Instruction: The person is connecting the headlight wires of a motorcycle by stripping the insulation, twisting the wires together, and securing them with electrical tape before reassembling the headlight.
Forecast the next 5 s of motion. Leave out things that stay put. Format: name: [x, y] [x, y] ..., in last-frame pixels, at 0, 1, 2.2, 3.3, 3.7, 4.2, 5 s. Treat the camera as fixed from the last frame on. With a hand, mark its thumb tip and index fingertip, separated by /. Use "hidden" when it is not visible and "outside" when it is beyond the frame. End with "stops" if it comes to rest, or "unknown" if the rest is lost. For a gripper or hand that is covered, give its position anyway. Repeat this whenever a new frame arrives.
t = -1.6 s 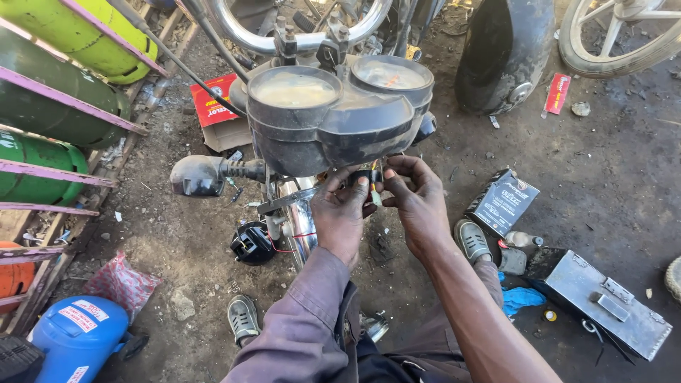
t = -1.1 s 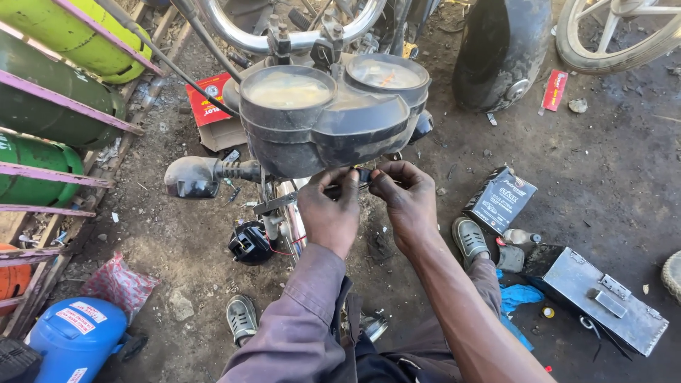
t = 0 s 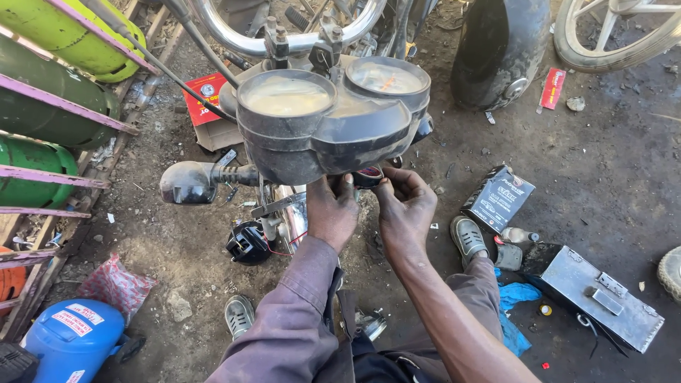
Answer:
black electrical tape roll: [368, 177] [366, 178] [392, 206] [395, 201] [392, 196] [353, 186] [351, 197]
wire bundle with white connector: hidden [352, 195] [369, 197] [374, 195] [375, 182] [372, 197] [372, 192]
left hand: [348, 178]/[341, 166] [349, 169]/[353, 160] [374, 183]/[380, 182] [377, 197]/[374, 187] [373, 197]/[374, 189] [373, 200]/[370, 198] [359, 200]/[364, 204]
right hand: [382, 178]/[383, 167] [378, 167]/[381, 159] [388, 223]/[391, 215] [396, 216]/[397, 212] [397, 202]/[401, 206] [370, 187]/[370, 177] [383, 189]/[386, 180]

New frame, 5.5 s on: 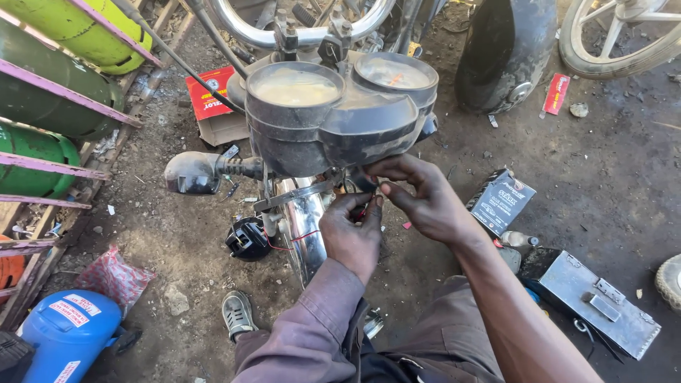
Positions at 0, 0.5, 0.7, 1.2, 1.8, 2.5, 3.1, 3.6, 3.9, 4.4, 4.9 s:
black electrical tape roll: [364, 179] [358, 183] [358, 180] [396, 203] [396, 191] [368, 180] [390, 191] hidden hidden hidden hidden
wire bundle with white connector: [377, 195] [368, 185] [372, 189] [377, 194] [371, 193] [378, 170] [367, 182] [370, 181] [359, 180] [376, 184] [379, 184]
long red wire: [304, 235] [304, 235] [304, 235] [373, 212] [361, 218] [374, 213] hidden hidden hidden [308, 241] [308, 241]
left hand: [380, 199]/[377, 195] [365, 193]/[371, 196] [367, 202]/[371, 203] [382, 183]/[387, 177] [376, 179]/[369, 180] [388, 174]/[384, 176] [372, 181]/[376, 182] [376, 188]/[378, 190] [366, 189]/[370, 188] [379, 188]/[381, 188] [384, 190]/[386, 189]
right hand: [383, 186]/[369, 168] [379, 175]/[380, 155] [382, 197]/[381, 182] [404, 203]/[395, 201] [398, 174]/[397, 166] [381, 216]/[375, 193] [378, 201]/[391, 196] [380, 194]/[381, 200] [373, 198]/[383, 210] [391, 209]/[406, 215] [397, 213]/[408, 224]

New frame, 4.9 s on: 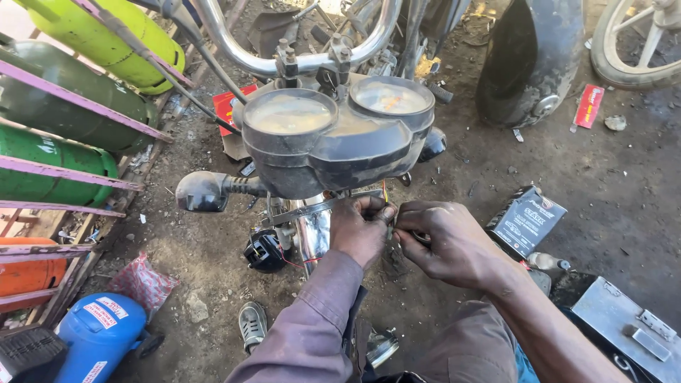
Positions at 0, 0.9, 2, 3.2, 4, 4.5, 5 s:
wire bundle with white connector: [386, 202] [351, 195] [349, 207] stops
long red wire: [309, 261] hidden [460, 181] [376, 218] [378, 197] [377, 191] hidden
left hand: [389, 209]/[391, 208] [349, 208]/[355, 200] [331, 185]/[324, 174] [332, 192]/[330, 180] [359, 189]/[341, 173] [356, 188]/[335, 169] [340, 197]/[317, 175]
right hand: [396, 234]/[408, 246] [350, 256]/[342, 222] [498, 187]/[503, 188] [382, 203]/[384, 183] [372, 207]/[365, 218] [372, 196]/[362, 177] [366, 182]/[372, 189]

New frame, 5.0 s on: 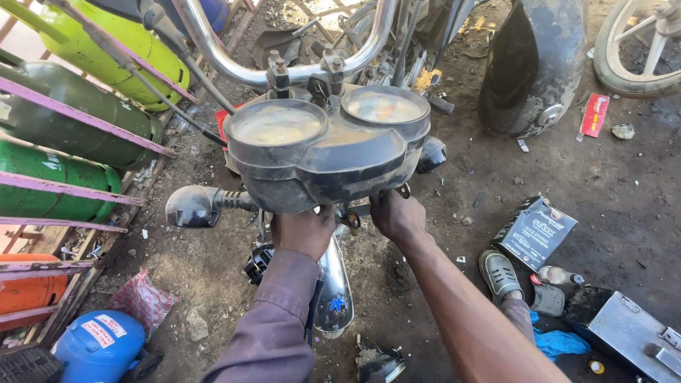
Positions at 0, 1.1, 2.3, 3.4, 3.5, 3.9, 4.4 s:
round black headlight housing: [259, 264] [259, 264] [249, 264] [251, 267] [240, 269] [190, 283] [236, 357]
left hand: [339, 212]/[316, 189] [315, 271]/[305, 248] [235, 281]/[235, 276] [221, 279]/[226, 279] [216, 279]/[212, 280] [172, 302]/[172, 289] [191, 352]/[203, 327]
right hand: [366, 196]/[373, 203] [331, 220]/[327, 215] [256, 253]/[265, 249] [262, 265]/[264, 253] [252, 265]/[257, 253] [200, 278]/[205, 269] [248, 303]/[276, 310]

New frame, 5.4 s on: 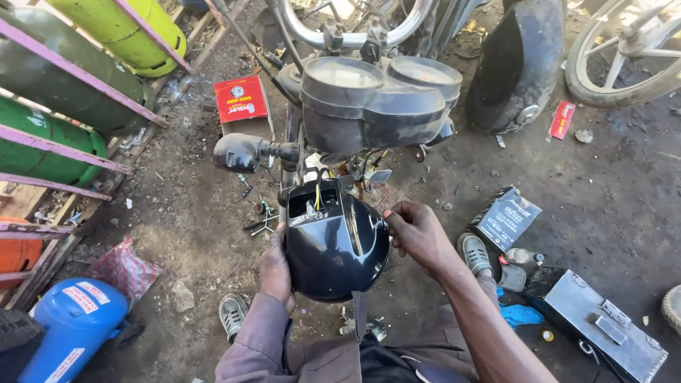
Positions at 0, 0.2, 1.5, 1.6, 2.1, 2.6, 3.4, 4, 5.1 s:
round black headlight housing: [335, 240] [334, 240] [325, 242] [325, 237] [332, 234] [338, 232] [355, 234] [362, 234] [358, 242]
left hand: [288, 220]/[296, 228] [287, 217]/[296, 224] [288, 243]/[280, 208] [295, 239]/[279, 203] [312, 235]/[282, 199] [286, 232]/[285, 206] [292, 238]/[297, 231] [295, 234]/[307, 240] [294, 237]/[303, 240]
right hand: [388, 219]/[383, 224] [383, 222]/[382, 223] [378, 226]/[381, 241] [380, 227]/[379, 232] [377, 232]/[372, 232] [396, 222]/[396, 216] [377, 217]/[384, 194] [387, 214]/[388, 193] [392, 208]/[382, 208]

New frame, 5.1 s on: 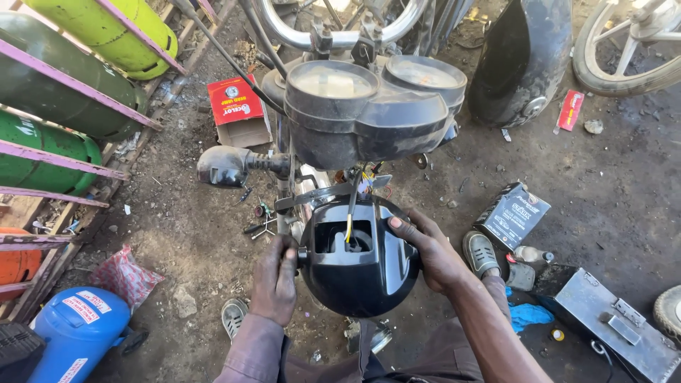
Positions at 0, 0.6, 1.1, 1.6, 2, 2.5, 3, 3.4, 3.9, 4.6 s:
round black headlight housing: [358, 255] [355, 263] [346, 263] [353, 257] [354, 250] [349, 247] [342, 248] [342, 250] [341, 247] [347, 256]
left hand: [290, 251]/[299, 253] [291, 252]/[297, 280] [281, 247]/[281, 284] [288, 242]/[296, 274] [289, 232]/[297, 260] [283, 227]/[291, 253] [278, 227]/[290, 251] [278, 232]/[292, 247] [275, 229]/[284, 244] [284, 250]/[290, 241]
right hand: [393, 220]/[383, 218] [387, 224]/[374, 224] [377, 223]/[367, 223] [390, 221]/[375, 219] [384, 211]/[377, 221] [379, 211]/[377, 222] [372, 211]/[371, 222] [376, 212]/[369, 222] [372, 209]/[364, 219] [369, 213]/[373, 230]

